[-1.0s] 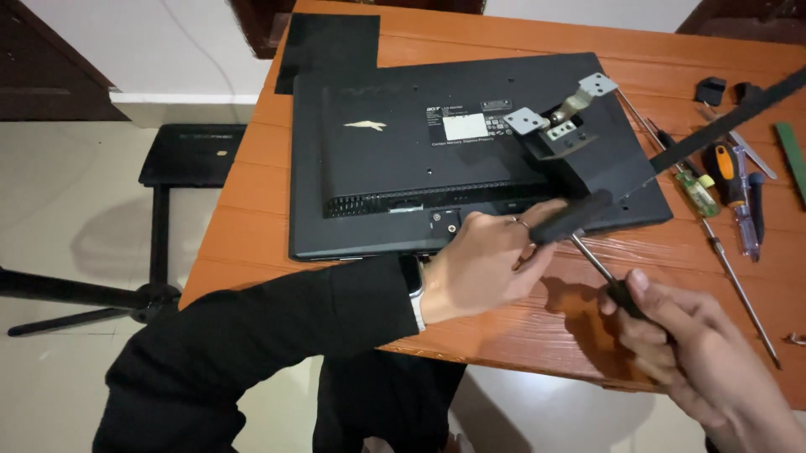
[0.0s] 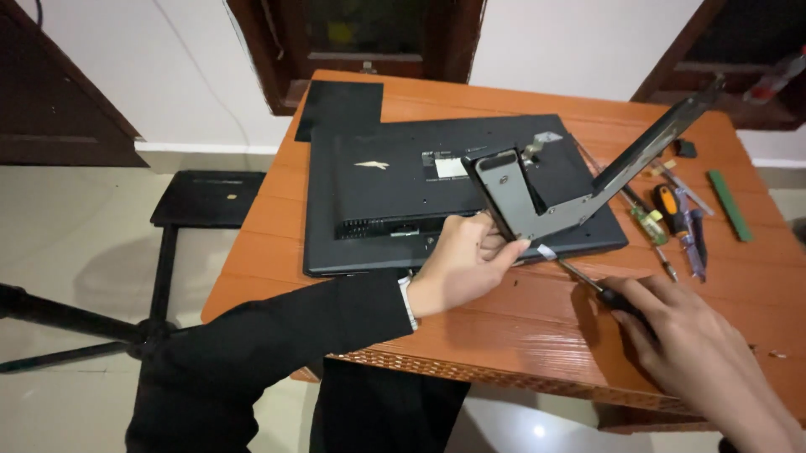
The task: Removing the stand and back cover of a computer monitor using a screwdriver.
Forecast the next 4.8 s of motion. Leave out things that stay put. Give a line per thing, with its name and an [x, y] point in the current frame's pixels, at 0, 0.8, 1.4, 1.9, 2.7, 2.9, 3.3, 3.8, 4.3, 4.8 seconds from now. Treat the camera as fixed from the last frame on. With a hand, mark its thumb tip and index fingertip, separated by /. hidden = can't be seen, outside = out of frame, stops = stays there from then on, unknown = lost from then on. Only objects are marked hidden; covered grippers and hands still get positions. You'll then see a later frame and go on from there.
black monitor stand with metal hinge: [560, 201] [563, 170] [568, 172] [582, 181] [625, 248] [621, 252] [652, 276] [549, 325] [495, 391] [490, 378]
black Acer monitor: [447, 189] [447, 189] [447, 189] [447, 189] [447, 189] [447, 189] [447, 189] [451, 192] [461, 203] [458, 221]
left hand: [523, 243]/[519, 240] [517, 210]/[506, 202] [480, 204]/[524, 180] [512, 219]/[526, 190] [602, 226]/[573, 238] [654, 213]/[615, 226] [459, 98]/[440, 96] [427, 134]/[415, 131] [426, 149]/[413, 141] [420, 169]/[402, 163]
right hand: [621, 317]/[605, 285] [651, 238]/[692, 186] [704, 169]/[677, 162] [687, 186]/[704, 217] [632, 332]/[669, 266] [646, 353]/[673, 288] [616, 382]/[654, 346] [463, 405]/[521, 384] [397, 419]/[469, 407] [402, 415]/[453, 410]

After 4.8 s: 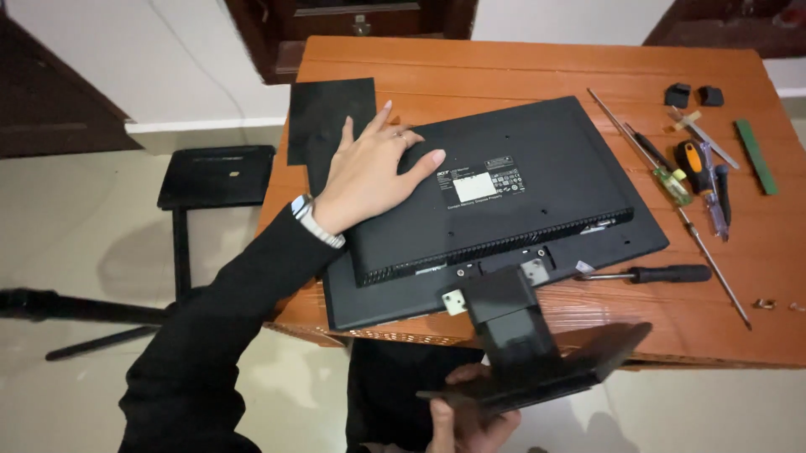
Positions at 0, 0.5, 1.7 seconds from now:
black monitor stand with metal hinge: [523, 355] [538, 320] [527, 317]
left hand: [442, 156]/[419, 144] [437, 149]/[423, 140] [450, 157]/[433, 135]
right hand: [443, 394]/[489, 384] [460, 372]/[504, 360] [434, 365]/[476, 352]

